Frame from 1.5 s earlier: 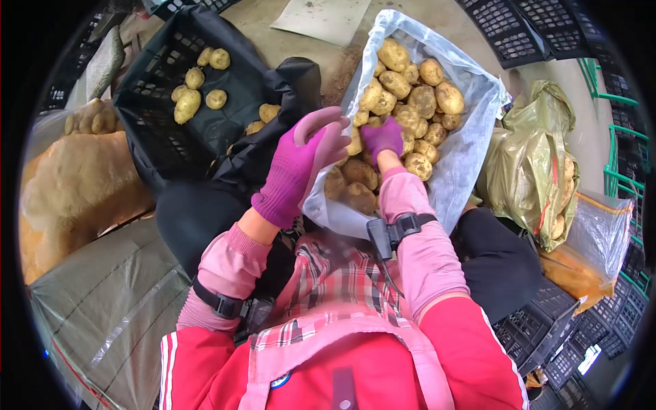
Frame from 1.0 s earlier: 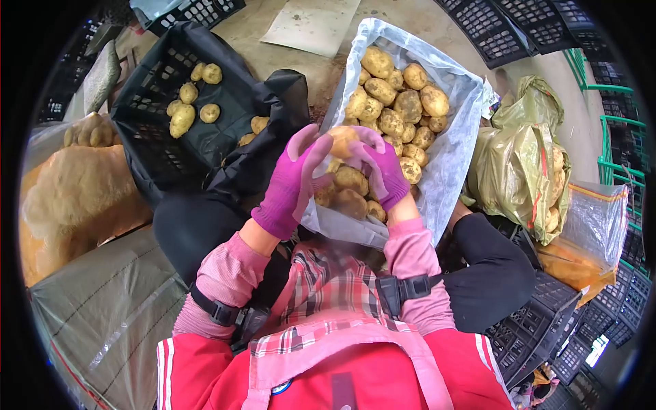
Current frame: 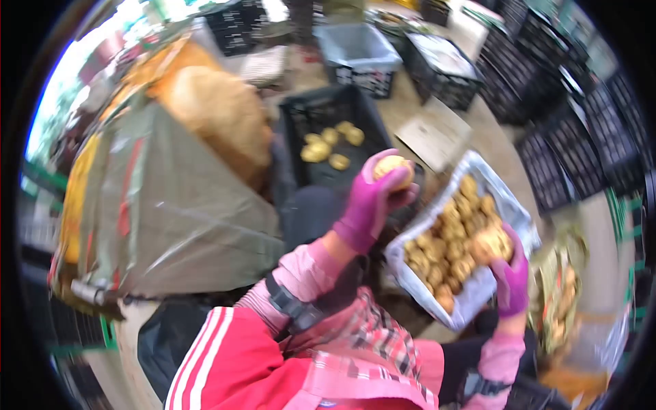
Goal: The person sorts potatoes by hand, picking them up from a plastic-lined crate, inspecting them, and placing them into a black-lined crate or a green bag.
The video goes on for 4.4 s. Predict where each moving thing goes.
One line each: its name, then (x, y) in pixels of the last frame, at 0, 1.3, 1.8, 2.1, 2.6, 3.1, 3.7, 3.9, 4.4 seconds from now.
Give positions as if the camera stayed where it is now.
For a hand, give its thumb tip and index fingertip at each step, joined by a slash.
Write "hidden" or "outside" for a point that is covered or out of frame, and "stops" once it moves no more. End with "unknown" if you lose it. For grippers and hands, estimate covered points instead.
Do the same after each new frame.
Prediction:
round potato with a dark patch: (492, 245) (457, 237) (454, 228) (454, 232) (457, 233) (451, 238) (449, 239) (449, 241) (455, 237)
left hand: (397, 168)/(394, 154) (462, 222)/(470, 236) (464, 223)/(464, 210) (466, 229)/(467, 216) (466, 244)/(470, 206) (454, 250)/(470, 216) (451, 251)/(469, 218) (451, 252)/(470, 219) (460, 255)/(468, 212)
right hand: (499, 258)/(503, 225) (478, 232)/(480, 220) (473, 237)/(476, 219) (475, 244)/(478, 223) (471, 236)/(479, 221) (460, 242)/(471, 228) (466, 243)/(467, 229) (466, 243)/(466, 230) (480, 240)/(477, 225)

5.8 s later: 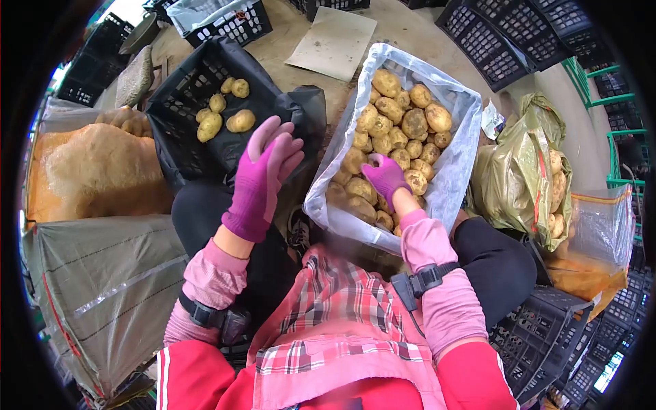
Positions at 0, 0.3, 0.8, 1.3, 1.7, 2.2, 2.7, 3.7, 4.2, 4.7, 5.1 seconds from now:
round yellow potato: hidden hidden (362, 152) (358, 179) (372, 162) (371, 157) (283, 135) (255, 122) stops
large blotchy potato: hidden hidden hidden hidden hidden hidden hidden (367, 181) (376, 170) stops
left hand: (278, 134)/(281, 122) (305, 125)/(310, 120) (352, 166)/(346, 141) (359, 161)/(362, 158) (352, 146)/(378, 162) (376, 182)/(380, 139) (282, 133)/(285, 117) (331, 150)/(336, 139) (382, 198)/(369, 137) (380, 194)/(373, 137) (376, 198)/(373, 144)
right hand: (362, 165)/(373, 156) (344, 168)/(364, 154) (397, 147)/(373, 141) (357, 197)/(364, 153) (366, 193)/(387, 135) (386, 163)/(392, 130) (377, 156)/(369, 149) (372, 173)/(372, 164) (387, 181)/(390, 150) (391, 174)/(389, 148) (384, 181)/(385, 149)

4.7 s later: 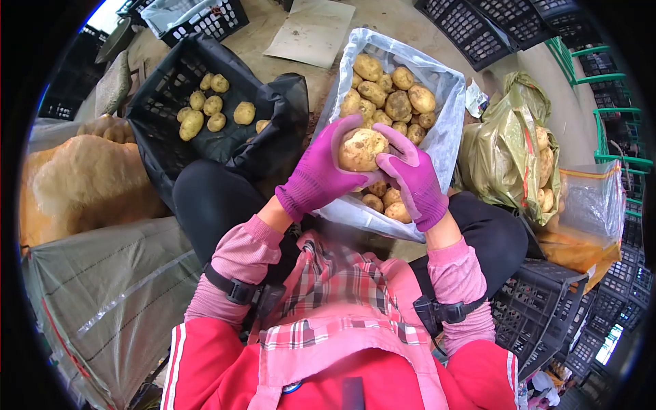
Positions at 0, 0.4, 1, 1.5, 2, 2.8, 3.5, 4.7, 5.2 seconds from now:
large blotchy potato: (363, 151) (360, 154) (357, 152) (356, 152) (365, 160) (357, 150) (359, 153) (361, 155) (355, 176)
left hand: (370, 178)/(359, 122) (367, 182)/(360, 128) (366, 180)/(358, 124) (362, 181)/(354, 125) (362, 152)/(367, 130) (349, 136)/(353, 128) (350, 141)/(356, 133) (351, 143)/(350, 130) (359, 172)/(359, 138)
right hand: (380, 157)/(376, 131) (373, 164)/(372, 133) (380, 160)/(372, 131) (381, 160)/(372, 132) (371, 154)/(370, 133) (358, 169)/(373, 129) (349, 163)/(367, 126) (362, 149)/(373, 124) (342, 164)/(355, 138)

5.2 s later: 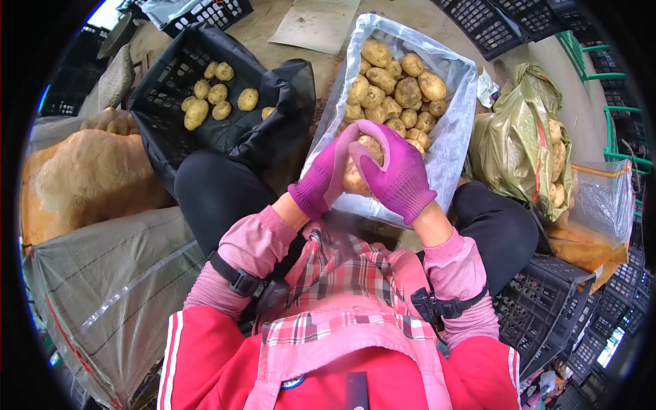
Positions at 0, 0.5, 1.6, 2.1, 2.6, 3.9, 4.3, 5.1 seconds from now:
large blotchy potato: (363, 164) (363, 154) (356, 144) (363, 150) (368, 171) (395, 180) (395, 184) (408, 172)
left hand: (367, 160)/(367, 124) (347, 122)/(369, 132) (356, 153)/(346, 115) (362, 169)/(342, 107) (349, 155)/(354, 139) (394, 186)/(377, 139) (397, 191)/(380, 144) (394, 157)/(396, 138)
right hand: (349, 151)/(363, 124) (350, 159)/(367, 121) (383, 121)/(375, 101) (383, 141)/(371, 114) (371, 184)/(379, 130) (416, 192)/(412, 145) (417, 198)/(416, 150) (398, 190)/(417, 143)

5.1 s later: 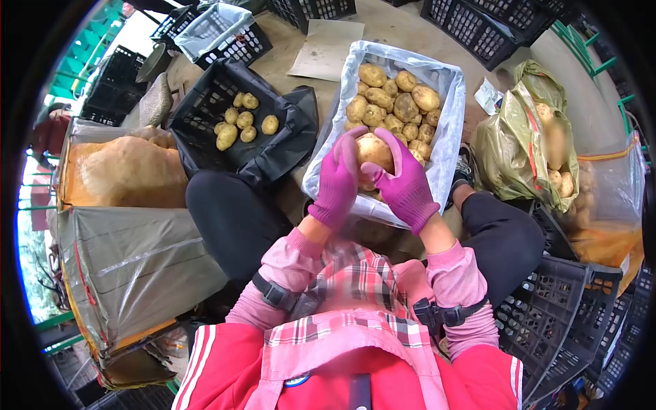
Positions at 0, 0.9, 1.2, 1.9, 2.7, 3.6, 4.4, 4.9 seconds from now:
large blotchy potato: (372, 156) (359, 168) (356, 163) (365, 146) (349, 146) (371, 149) (369, 155) (344, 151)
left hand: (355, 143)/(362, 131) (364, 184)/(357, 141) (340, 155)/(351, 153) (325, 137)/(353, 149) (316, 141)/(332, 128) (349, 142)/(355, 126) (344, 165)/(356, 147) (314, 135)/(343, 129)
right hand: (360, 169)/(379, 132) (358, 185)/(364, 144) (348, 179)/(364, 136) (363, 165)/(380, 118) (351, 168)/(365, 118) (366, 159)/(385, 119) (357, 175)/(382, 120) (347, 173)/(370, 128)

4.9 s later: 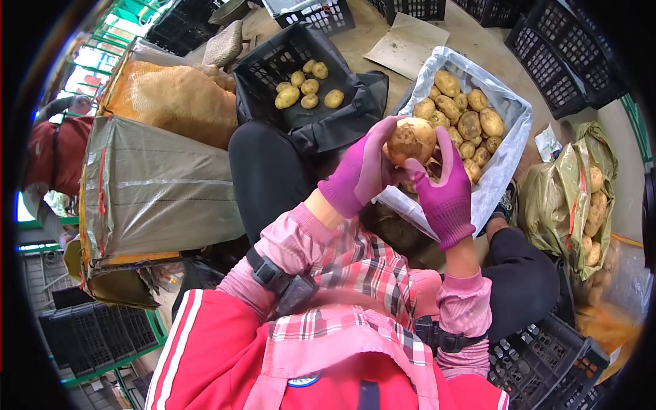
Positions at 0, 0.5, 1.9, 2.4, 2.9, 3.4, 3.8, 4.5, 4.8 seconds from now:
large blotchy potato: (410, 142) (407, 143) (418, 149) (415, 147) (426, 159) (426, 157) (427, 158) (586, 253) hidden
left hand: (387, 117)/(414, 122) (412, 140)/(394, 125) (417, 150)/(406, 122) (411, 145)/(407, 116) (402, 129)/(415, 118) (433, 187)/(412, 126) (425, 164)/(417, 121) (370, 152)/(373, 138) (376, 147)/(380, 135)
right hand: (407, 164)/(441, 129) (410, 169)/(435, 138) (419, 171)/(437, 140) (426, 171)/(438, 142) (448, 158)/(441, 135) (458, 148)/(446, 132) (465, 149)/(441, 134) (604, 274)/(606, 250) unknown

